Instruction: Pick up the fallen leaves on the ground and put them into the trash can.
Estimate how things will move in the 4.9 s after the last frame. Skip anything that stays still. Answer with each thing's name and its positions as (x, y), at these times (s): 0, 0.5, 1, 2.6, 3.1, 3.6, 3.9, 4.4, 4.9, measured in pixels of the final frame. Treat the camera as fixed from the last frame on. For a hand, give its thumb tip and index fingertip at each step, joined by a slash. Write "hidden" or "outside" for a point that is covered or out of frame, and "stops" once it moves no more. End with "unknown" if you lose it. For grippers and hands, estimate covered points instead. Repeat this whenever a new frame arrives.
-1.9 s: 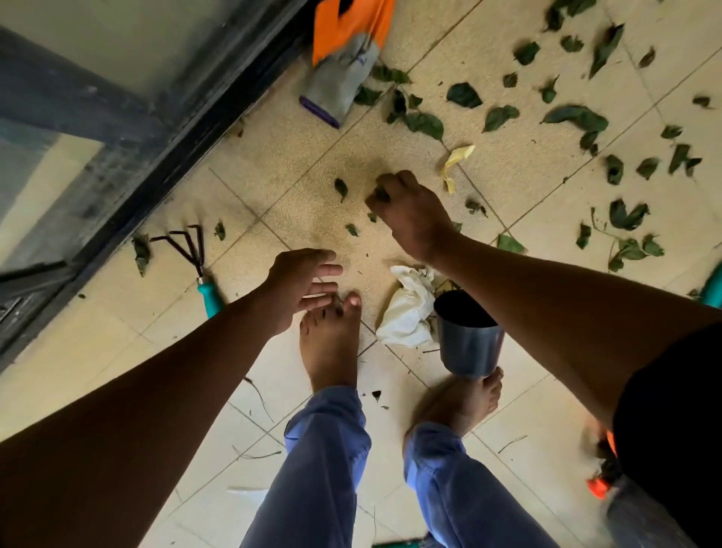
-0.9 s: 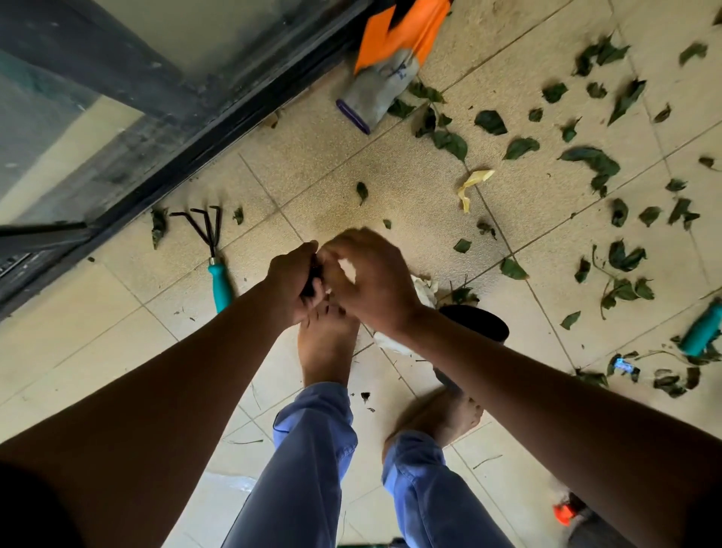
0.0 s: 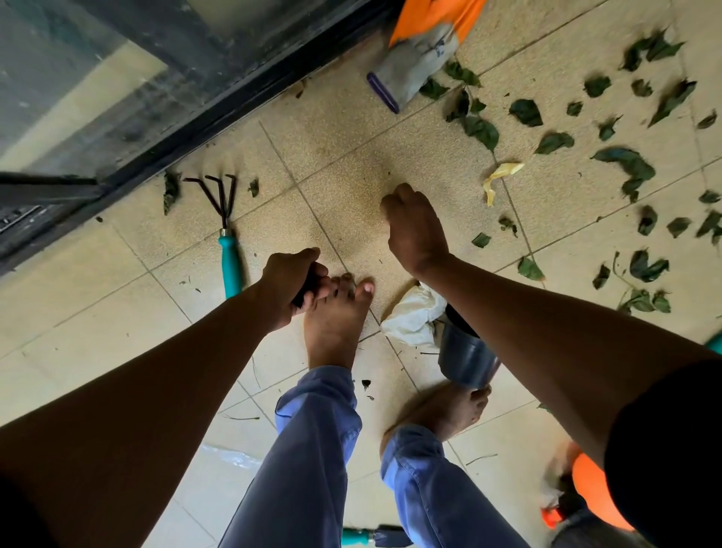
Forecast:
bunch of dark green leaves: (306, 287) (308, 293) (256, 323) (219, 385) (286, 373) (427, 366) (454, 334) (395, 325) (409, 314)
dark withered leaf: (170, 190) (170, 190) (170, 190) (154, 221) hidden hidden hidden hidden hidden
left hand: (311, 254)/(326, 279) (307, 266)/(324, 276) (250, 294)/(256, 294) (204, 335)/(189, 365) (279, 326)/(292, 332) (444, 332)/(459, 342) (473, 299)/(465, 321) (419, 289)/(408, 307) (432, 275)/(423, 292)
right hand: (404, 229)/(390, 215) (325, 275)/(319, 269) (226, 291)/(222, 288) (160, 218)/(153, 223) (268, 374)/(268, 372) (465, 384)/(453, 371) (557, 295)/(558, 290) (487, 287)/(485, 267) (515, 264)/(508, 255)

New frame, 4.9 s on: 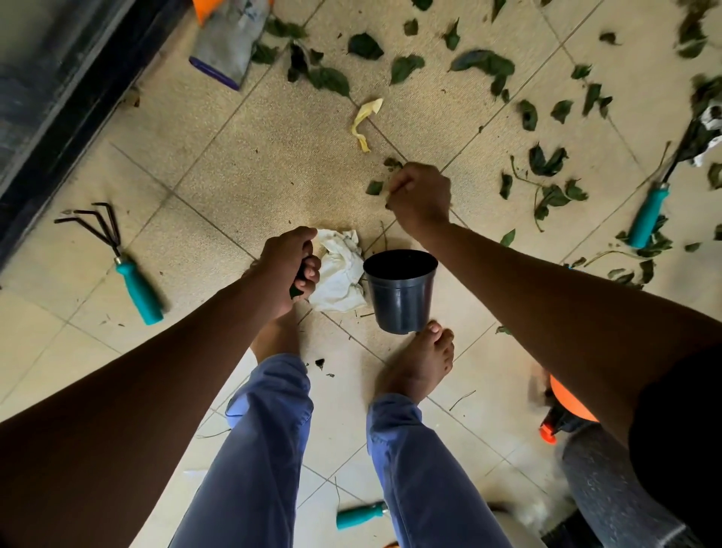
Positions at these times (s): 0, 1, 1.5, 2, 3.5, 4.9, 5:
black plastic pot: (400, 290) (398, 296) (349, 225) (249, 162) stops
bunch of dark green leaves: (300, 279) (326, 306) (303, 324) (283, 303) (300, 312) (313, 288) (310, 290)
pointed green leaf: (433, 201) (433, 201) (433, 201) (433, 201) (433, 201) (375, 188) (367, 203)
left hand: (315, 235)/(301, 253) (337, 257)/(336, 274) (314, 279)/(310, 296) (294, 257)/(290, 274) (319, 272)/(314, 287) (327, 254)/(322, 266) (326, 254)/(320, 267)
right hand: (404, 199)/(390, 192) (394, 277)/(409, 251) (372, 229)/(387, 231) (294, 187)/(313, 160) (419, 282)/(410, 273) (383, 195)/(382, 190) (377, 206)/(372, 202)

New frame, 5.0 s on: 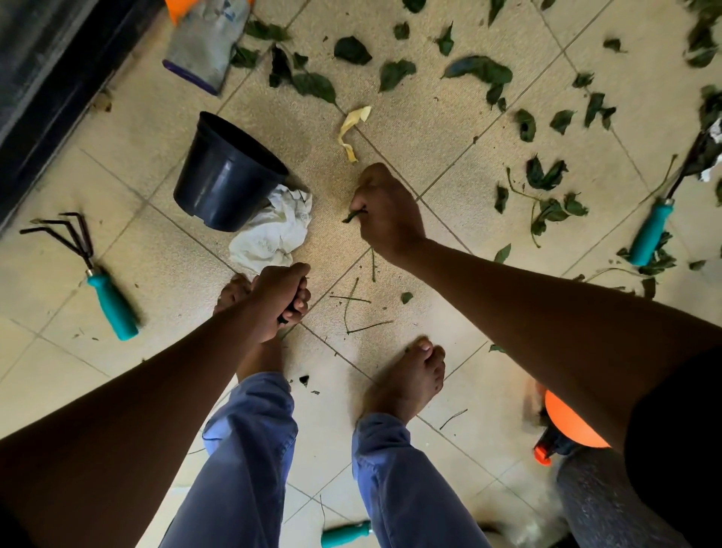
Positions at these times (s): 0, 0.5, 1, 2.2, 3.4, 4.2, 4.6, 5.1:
pale yellow scrap: (351, 128) (351, 128) (361, 156) stops
bunch of dark green leaves: (290, 308) (283, 298) (279, 284) (290, 287) (265, 278) (237, 275) (239, 286) (239, 262)
pointed green leaf: (354, 215) (351, 185) (370, 152) (370, 183) hidden hidden hidden hidden
broad green leaf: (315, 86) (315, 86) (315, 86) (315, 86) (263, 67) (242, 92) (239, 55) (266, 58)
left hand: (309, 269)/(300, 285) (300, 258)/(291, 272) (296, 244)/(289, 258) (303, 247)/(294, 262) (277, 235)/(266, 252) (253, 229)/(241, 244) (254, 238)/(242, 255) (251, 216)/(236, 234)
right hand: (365, 219)/(359, 215) (365, 187)/(359, 154) (377, 156)/(366, 149) (367, 188)/(355, 167) (282, 87)/(273, 76) (263, 89)/(248, 84) (259, 54)/(247, 12) (275, 71)/(270, 60)

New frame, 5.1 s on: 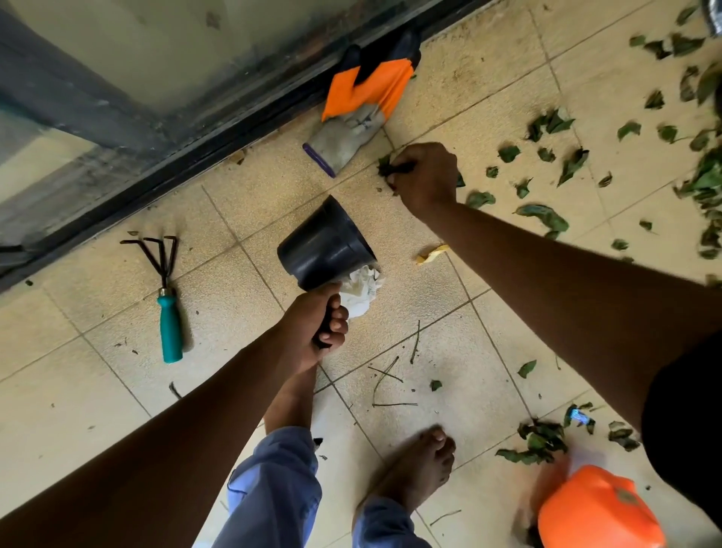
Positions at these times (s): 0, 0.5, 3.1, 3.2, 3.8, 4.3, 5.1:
bunch of dark green leaves: (324, 328) (422, 329) (473, 466) (479, 469) (503, 467) (486, 451) (490, 459)
left hand: (342, 288)/(333, 305) (418, 280)/(425, 304) (495, 446)/(497, 460) (499, 449)/(502, 463) (528, 447)/(527, 465) (507, 428)/(512, 441) (511, 442)/(509, 451)
right hand: (394, 178)/(393, 170) (435, 344)/(426, 333) (521, 480)/(525, 480) (516, 486)/(521, 485) (535, 493)/(533, 487) (549, 494)/(555, 472) (542, 462)/(542, 457)

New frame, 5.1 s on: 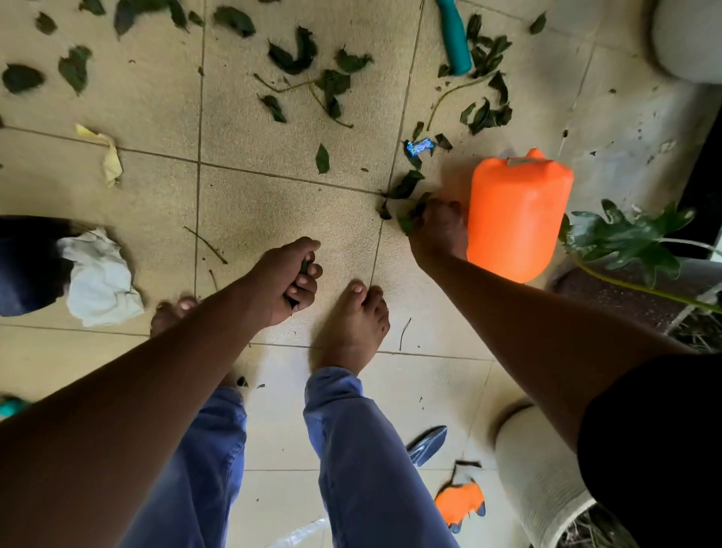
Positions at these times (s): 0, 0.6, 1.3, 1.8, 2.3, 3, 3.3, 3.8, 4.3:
bunch of dark green leaves: (301, 279) (301, 287) (294, 284) (294, 282) (247, 269) (236, 277) (257, 277) (280, 260) (290, 262)
left hand: (320, 245)/(305, 258) (321, 253)/(307, 264) (314, 250)/(298, 261) (314, 246)/(297, 258) (268, 231)/(255, 246) (245, 212)/(261, 244) (270, 224)/(275, 244) (294, 229)/(283, 249) (306, 234)/(293, 255)
right hand: (425, 219)/(428, 214) (404, 232)/(432, 191) (424, 205)/(430, 191) (413, 204)/(406, 203) (268, 266)/(259, 265) (251, 300)/(248, 246) (261, 290)/(259, 238) (415, 186)/(423, 160) (416, 169)/(409, 166)

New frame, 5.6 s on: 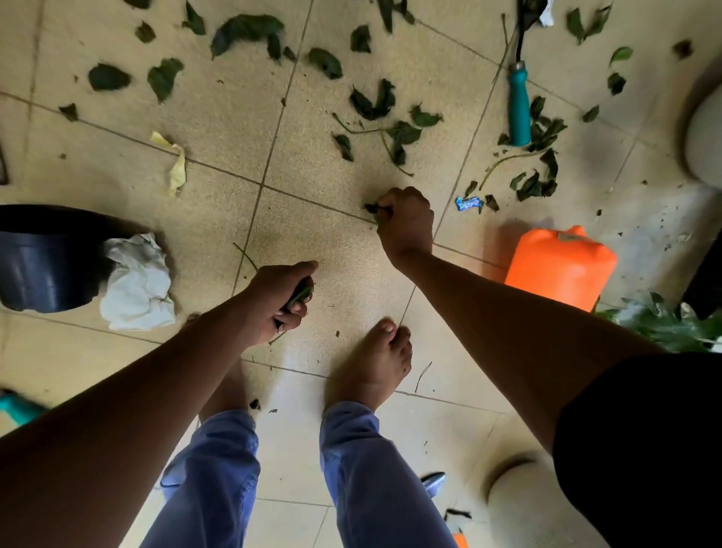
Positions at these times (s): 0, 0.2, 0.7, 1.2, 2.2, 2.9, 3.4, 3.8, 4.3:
bunch of dark green leaves: (299, 296) (288, 297) (285, 295) (288, 295) (265, 303) (262, 298) (252, 307) (252, 307) (267, 308)
small green oval leaf: (375, 208) (386, 176) hidden hidden hidden hidden hidden hidden hidden
curled dark green leaf: (373, 102) (373, 102) (373, 102) (373, 102) (374, 104) (382, 100) (344, 152) (337, 176) (409, 182)
left hand: (316, 267)/(304, 287) (304, 268)/(291, 289) (301, 265)/(287, 287) (304, 266)/(291, 285) (281, 270)/(265, 292) (279, 265)/(263, 286) (270, 274)/(252, 298) (269, 273)/(251, 297) (283, 277)/(267, 300)
right hand: (388, 209)/(383, 206) (402, 179)/(398, 178) (418, 164)/(409, 163) (455, 134)/(453, 125) (408, 105)/(391, 89) (390, 108)/(388, 69) (362, 153)/(349, 151) (357, 171)/(344, 163) (419, 190)/(412, 148)

